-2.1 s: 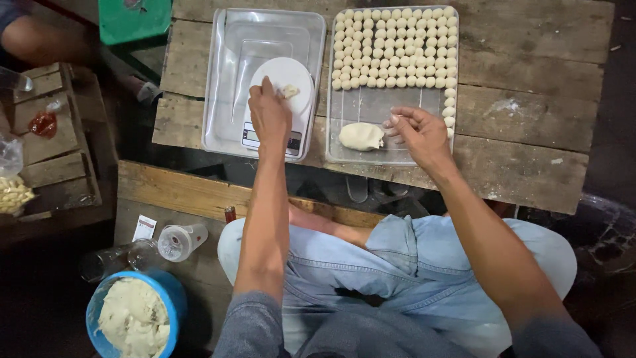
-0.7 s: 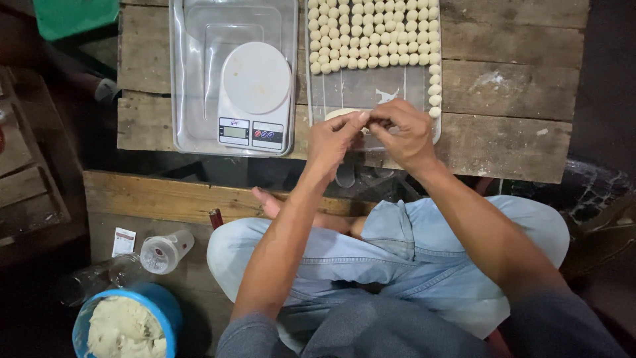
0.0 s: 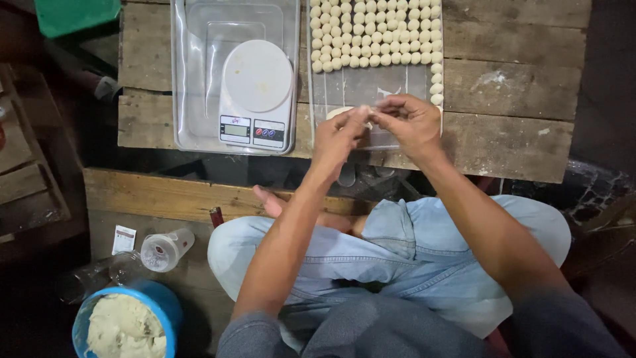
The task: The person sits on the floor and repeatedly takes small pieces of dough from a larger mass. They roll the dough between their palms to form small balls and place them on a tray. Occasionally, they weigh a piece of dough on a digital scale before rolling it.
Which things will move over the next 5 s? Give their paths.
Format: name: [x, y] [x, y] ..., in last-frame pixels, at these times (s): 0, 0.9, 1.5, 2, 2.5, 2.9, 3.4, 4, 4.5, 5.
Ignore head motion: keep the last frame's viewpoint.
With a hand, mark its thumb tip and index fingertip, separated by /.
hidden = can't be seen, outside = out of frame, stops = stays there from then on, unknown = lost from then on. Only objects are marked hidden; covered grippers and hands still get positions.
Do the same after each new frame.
large dough lump: [339, 115] [339, 115] [339, 115] [339, 115] [339, 115] [339, 115] [339, 115] [352, 126] [350, 126] [354, 122]
small dough ball: [367, 117] hidden hidden hidden hidden [367, 132] [445, 123] [444, 131] [440, 128] [435, 124]
left hand: [365, 110]/[364, 110] [368, 109]/[369, 95] [385, 167]/[388, 143] [350, 175]/[341, 128] [362, 128]/[372, 129] [373, 130]/[374, 117] [390, 151]/[389, 111] [363, 129]/[351, 101] [350, 122]/[336, 98] [348, 141]/[340, 106]
right hand: [372, 115]/[379, 100] [381, 125]/[370, 88] [371, 151]/[376, 98] [372, 145]/[385, 98] [360, 155]/[363, 100] [392, 111]/[405, 79] [433, 132]/[442, 114] [434, 132]/[445, 113] [432, 129]/[439, 122] [366, 141]/[378, 115]

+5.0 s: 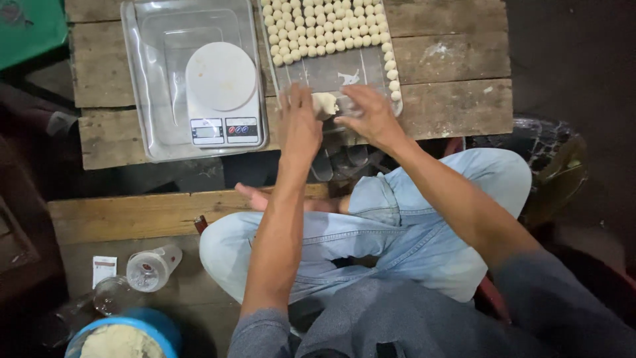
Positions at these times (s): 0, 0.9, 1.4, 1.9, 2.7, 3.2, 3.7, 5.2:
small dough ball: hidden [337, 104] [346, 76] [265, 68] [239, 70] [327, 93] [330, 85] [335, 83]
left hand: [319, 123]/[306, 91] [322, 113]/[324, 87] [345, 102]/[322, 74] [267, 73]/[260, 68] [238, 75]/[230, 70] [326, 97]/[320, 86] [340, 89]/[325, 71] [337, 81]/[332, 79]
right hand: [336, 120]/[342, 93] [344, 108]/[344, 96] [363, 79]/[356, 64] [338, 108]/[340, 102] [328, 129]/[335, 128] [333, 91]/[333, 85] [341, 84]/[338, 78] [337, 92]/[342, 82]

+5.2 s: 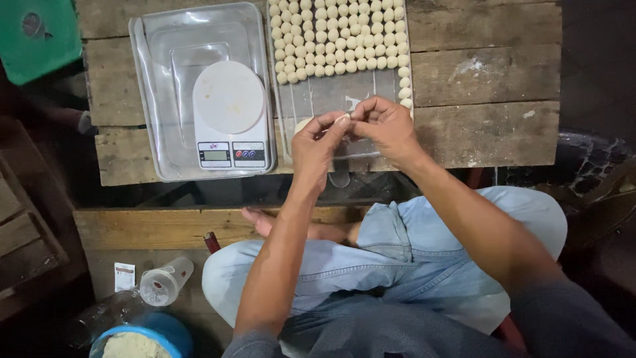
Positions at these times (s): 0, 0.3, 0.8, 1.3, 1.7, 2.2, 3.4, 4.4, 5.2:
small dough ball: [345, 117] [338, 118] hidden hidden hidden hidden hidden [401, 65] [401, 65]
left hand: [345, 119]/[341, 113] [338, 120]/[329, 111] [334, 127]/[340, 112] [370, 149]/[385, 128] [344, 140]/[348, 107] [369, 182]/[368, 149] [395, 78]/[399, 65] [394, 249]/[402, 232] [385, 269]/[391, 258]
right hand: [347, 125]/[354, 113] [342, 129]/[348, 108] [335, 136]/[335, 121] [357, 148]/[362, 90] [328, 170]/[335, 115] [333, 163]/[346, 109] [521, 32]/[530, 11] [515, 94]/[513, 76] [545, 161]/[544, 164]

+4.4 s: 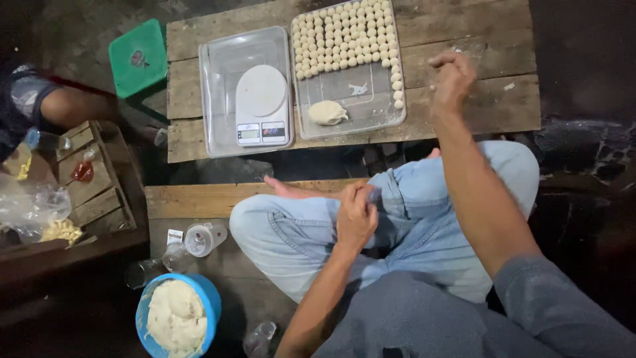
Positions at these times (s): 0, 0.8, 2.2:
left hand: [368, 205]/[372, 187] [363, 224]/[365, 211] [334, 287]/[327, 267]
right hand: [441, 75]/[434, 62] [480, 123]/[479, 125] [440, 133]/[448, 126]

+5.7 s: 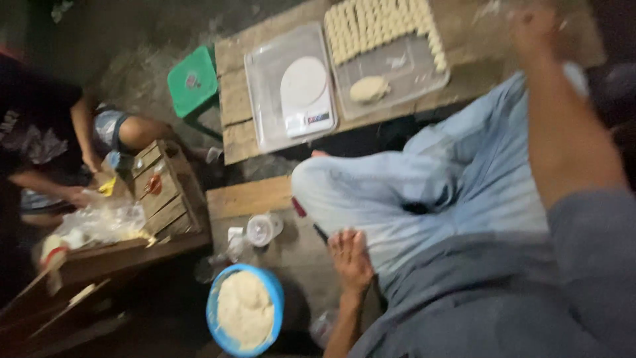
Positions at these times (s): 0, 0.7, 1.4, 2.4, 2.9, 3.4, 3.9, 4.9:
large dough lump: [369, 89] [369, 89] [369, 89] [368, 85] [365, 86] [388, 87] [391, 84] [398, 97]
left hand: [357, 251]/[355, 234] [328, 246]/[321, 249] [331, 237]/[321, 238] [368, 129]/[362, 120] [357, 89]/[341, 87] [388, 88]/[374, 77] [383, 78]/[387, 85] [385, 63]/[394, 73]

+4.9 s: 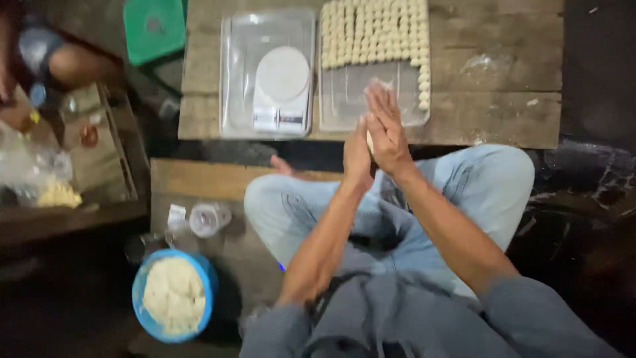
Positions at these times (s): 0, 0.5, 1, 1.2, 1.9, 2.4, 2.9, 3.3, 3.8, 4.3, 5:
large dough lump: [371, 141] [391, 104] [371, 114] [363, 118] [364, 126] [366, 119] [376, 116] [365, 118] [372, 101] [362, 114] [356, 102]
left hand: [366, 110]/[374, 116] [355, 105]/[353, 80] [362, 99]/[354, 94] [364, 103]/[353, 88] [354, 100]/[368, 104] [365, 110]/[363, 105] [361, 102]/[367, 111] [348, 88]/[365, 106] [356, 95]/[363, 94] [348, 87]/[356, 111] [364, 102]/[350, 89]
right hand: [369, 115]/[368, 92] [406, 80]/[390, 65] [372, 88]/[363, 88] [363, 97]/[359, 84] [372, 108]/[375, 125] [384, 111]/[388, 106] [371, 114]/[376, 106] [378, 106]/[377, 108] [362, 116]/[383, 83] [367, 119]/[373, 111] [370, 104]/[364, 107]

